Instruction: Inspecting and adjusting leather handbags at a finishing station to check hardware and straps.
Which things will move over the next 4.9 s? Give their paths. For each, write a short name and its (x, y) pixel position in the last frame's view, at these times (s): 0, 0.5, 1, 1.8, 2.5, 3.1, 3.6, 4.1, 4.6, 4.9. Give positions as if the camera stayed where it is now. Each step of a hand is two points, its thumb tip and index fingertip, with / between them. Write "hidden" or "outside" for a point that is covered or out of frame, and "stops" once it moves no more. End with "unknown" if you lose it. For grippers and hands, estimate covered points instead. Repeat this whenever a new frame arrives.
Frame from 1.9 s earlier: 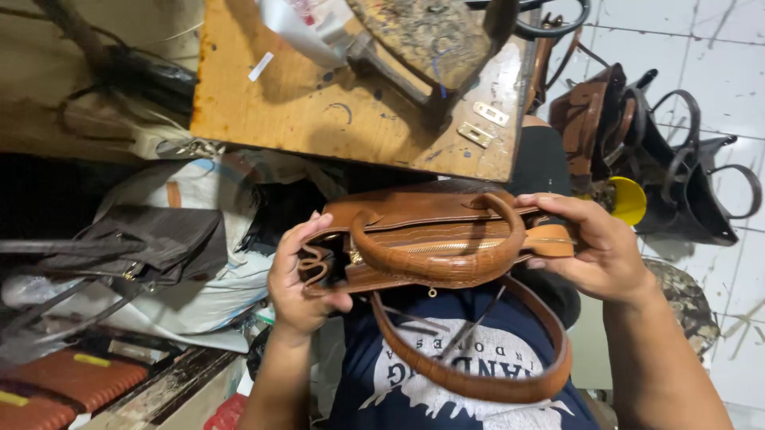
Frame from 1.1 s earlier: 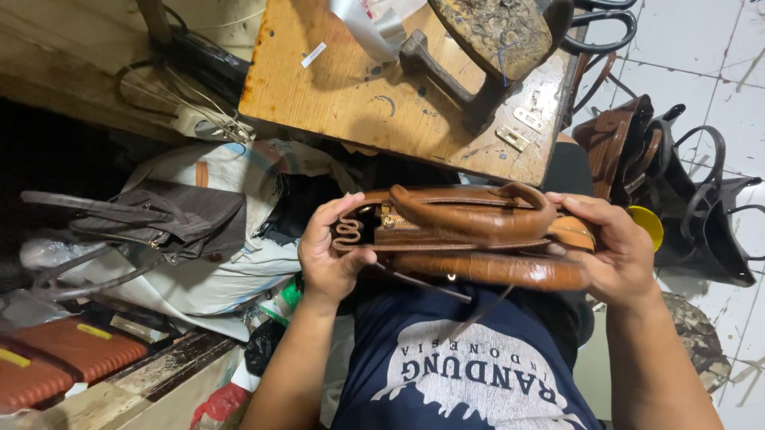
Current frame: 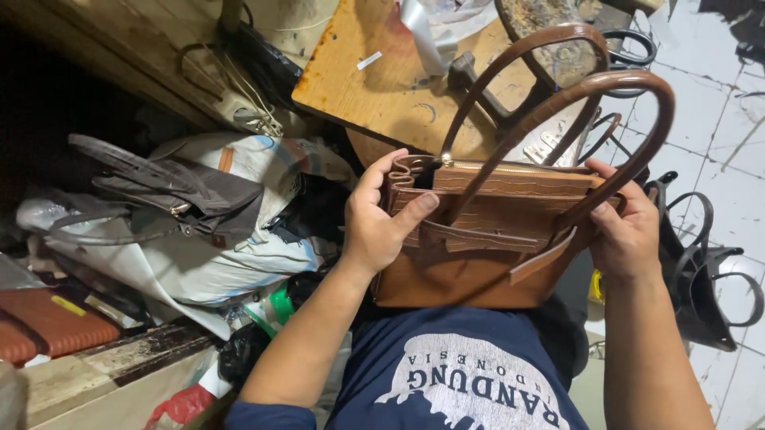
brown crocodile-pattern leather handbag: (484, 233) (490, 239) (493, 245) (449, 240) (414, 234) (428, 229) (435, 225) (436, 222) stops
black pen: (373, 99) hidden hidden hidden hidden hidden (555, 157) (636, 117) (608, 67) (592, 37)
thick gold rectangular clasp plate: (534, 155) (534, 155) (534, 155) (534, 155) (534, 155) (534, 155) (557, 137) (584, 115) hidden hidden
left hand: (432, 198)/(405, 154) (439, 189)/(413, 140) (437, 195)/(412, 147) (344, 223)/(332, 169) (320, 215)/(301, 175) (338, 210)/(321, 167) (351, 201)/(338, 152) (352, 204)/(338, 156) (347, 199)/(334, 157) (351, 194)/(339, 152)
right hand: (594, 204)/(594, 165) (609, 174)/(603, 154) (609, 182)/(601, 161) (532, 187)/(552, 133) (662, 23)/(654, 23) outside (552, 169)/(555, 154) (592, 126)/(596, 127) (542, 42)/(526, 50) (585, 79)/(568, 51)

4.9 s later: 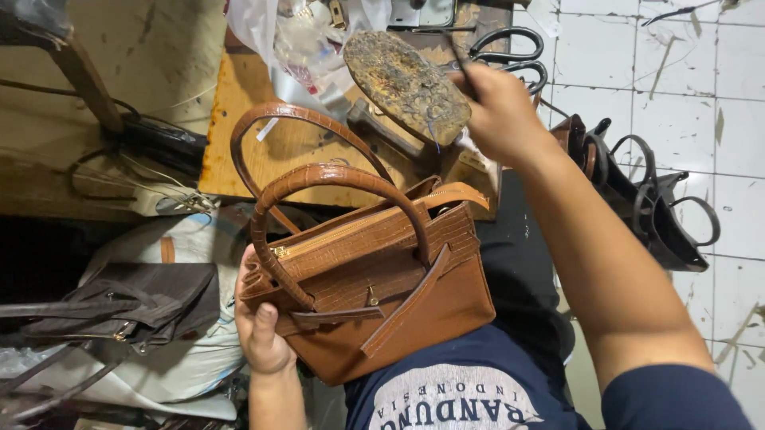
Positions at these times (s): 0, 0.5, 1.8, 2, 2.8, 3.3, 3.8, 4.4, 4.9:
brown crocodile-pattern leather handbag: (371, 287) (386, 298) (396, 295) stops
black pen: (461, 67) (466, 137) (479, 297) (481, 324) (436, 312) (433, 310) (431, 307) (530, 248) (505, 152)
left hand: (268, 306)/(251, 249) (291, 305)/(251, 253) (360, 305)/(360, 300) (361, 303)/(359, 300) (353, 305)/(355, 293) (294, 319)/(283, 301) (354, 318)/(343, 311) (379, 293)/(384, 286) (374, 298)/(376, 291)
right hand: (474, 101)/(449, 75) (469, 171)/(466, 170) (491, 305)/(464, 293) (476, 302)/(443, 284) (426, 281)/(423, 267) (428, 276)/(425, 266) (425, 273)/(424, 263) (513, 239)/(512, 222) (478, 160)/(485, 143)

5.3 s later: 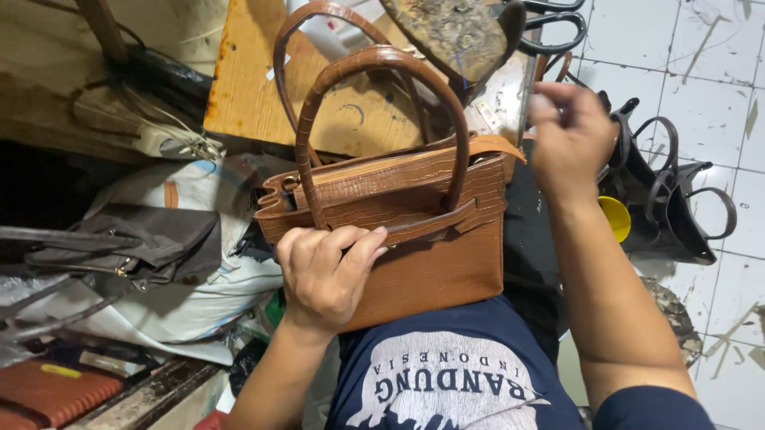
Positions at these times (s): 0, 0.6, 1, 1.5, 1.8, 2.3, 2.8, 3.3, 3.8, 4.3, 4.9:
brown crocodile-pattern leather handbag: (394, 236) (394, 230) (386, 234) (393, 239) (391, 238) (399, 238) (405, 241) (410, 236) (409, 238) (411, 232) (414, 233)
black pen: (497, 161) (411, 276) (417, 276) (437, 301) (523, 304) (540, 237) (556, 177) (556, 176) (558, 181) (478, 306) (456, 292)
left hand: (379, 243)/(381, 233) (373, 256)/(361, 233) (337, 247)/(280, 179) (340, 241)/(279, 189) (339, 241)/(282, 187) (338, 248)/(285, 189) (311, 262)/(281, 190) (313, 249)/(288, 195) (320, 237)/(281, 180) (375, 252)/(387, 244) (384, 238)/(388, 233)
right hand: (536, 101)/(536, 90) (416, 240)/(404, 224) (415, 241)/(407, 228) (425, 252)/(410, 245) (475, 342)/(461, 262) (513, 180)/(518, 155) (503, 190)/(508, 173) (507, 194)/(508, 166) (515, 190)/(522, 156) (453, 254)/(444, 248) (442, 250)/(435, 241)

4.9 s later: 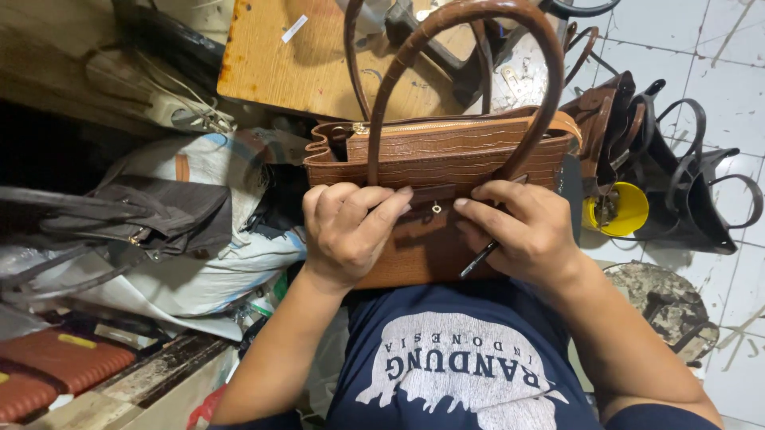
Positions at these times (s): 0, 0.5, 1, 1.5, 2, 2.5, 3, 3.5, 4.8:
brown crocodile-pattern leather handbag: (436, 197) (446, 195) (442, 184) (436, 195) (440, 197) (433, 196) (437, 197) (439, 201) (453, 206)
black pen: (478, 259) hidden hidden hidden (569, 221) (524, 207) (512, 211) (500, 207) (483, 220)
flat gold slotted lock plate: (512, 79) (512, 79) (506, 81) (485, 130) (453, 205) (454, 200) (442, 209) (443, 214) (450, 212)
left hand: (405, 201)/(409, 196) (405, 203)/(409, 190) (405, 191)/(412, 177) (404, 202)/(412, 190) (416, 209)/(423, 195) (410, 213)/(419, 194) (417, 209)/(425, 195) (429, 214)/(436, 203) (437, 220)/(436, 205)
right hand: (464, 216)/(458, 206) (625, 111)/(612, 133) (514, 88)/(518, 85) (532, 83)/(539, 54) (480, 216)/(494, 208) (467, 209)/(478, 207) (457, 215)/(464, 217) (453, 213)/(459, 205) (465, 219)/(464, 203)

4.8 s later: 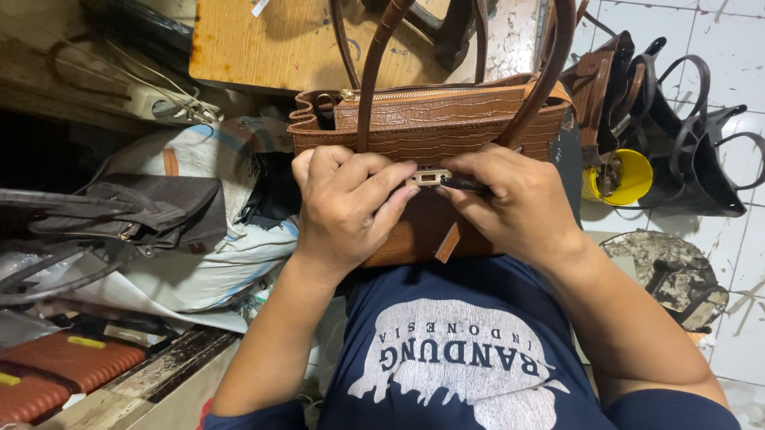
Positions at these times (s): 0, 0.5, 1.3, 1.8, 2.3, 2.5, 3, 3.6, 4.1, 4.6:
black pen: (466, 185) (483, 172) (504, 159) (505, 158) (503, 160) (502, 161) (501, 160) (507, 156) (499, 159) (501, 161)
right hand: (448, 186)/(445, 168) (451, 187)/(455, 173) (452, 186)/(450, 165) (454, 185)/(450, 165) (454, 186)/(452, 165) (455, 185)/(453, 167) (454, 185)/(452, 166) (463, 176)/(454, 162) (452, 173)/(452, 164) (455, 174)/(453, 166)

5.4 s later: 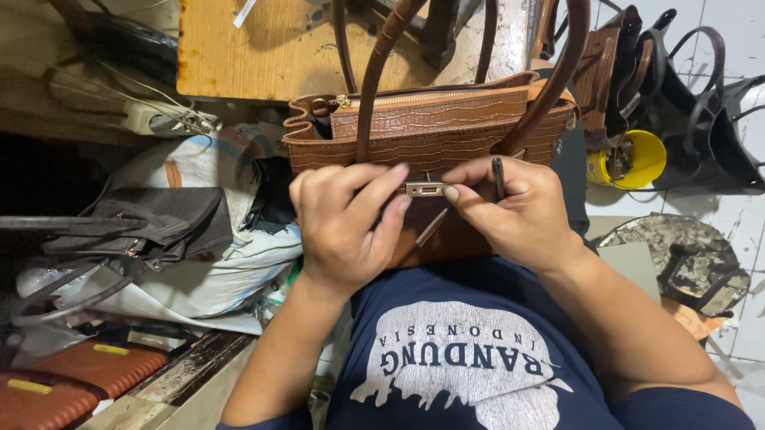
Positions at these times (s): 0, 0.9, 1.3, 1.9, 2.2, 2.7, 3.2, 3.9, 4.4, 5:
black pen: (498, 178) (505, 178) (506, 182) (620, 251) (567, 254) (516, 254) (508, 263) (523, 249) (525, 245) (473, 212)
left hand: (402, 198)/(404, 172) (437, 198)/(430, 195) (436, 200)/(430, 197) (430, 202)/(443, 198) (433, 204)/(442, 198) (431, 202)/(433, 193) (430, 204)/(430, 204) (432, 207)/(432, 204) stops
right hand: (451, 189)/(449, 182) (452, 189)/(453, 184) (453, 193)/(451, 181) (594, 265)/(545, 222) (503, 239)/(505, 220) (462, 235)/(466, 222) (448, 234)/(453, 225) (460, 227)/(462, 223) (460, 227)/(463, 217) (461, 202)/(442, 190)

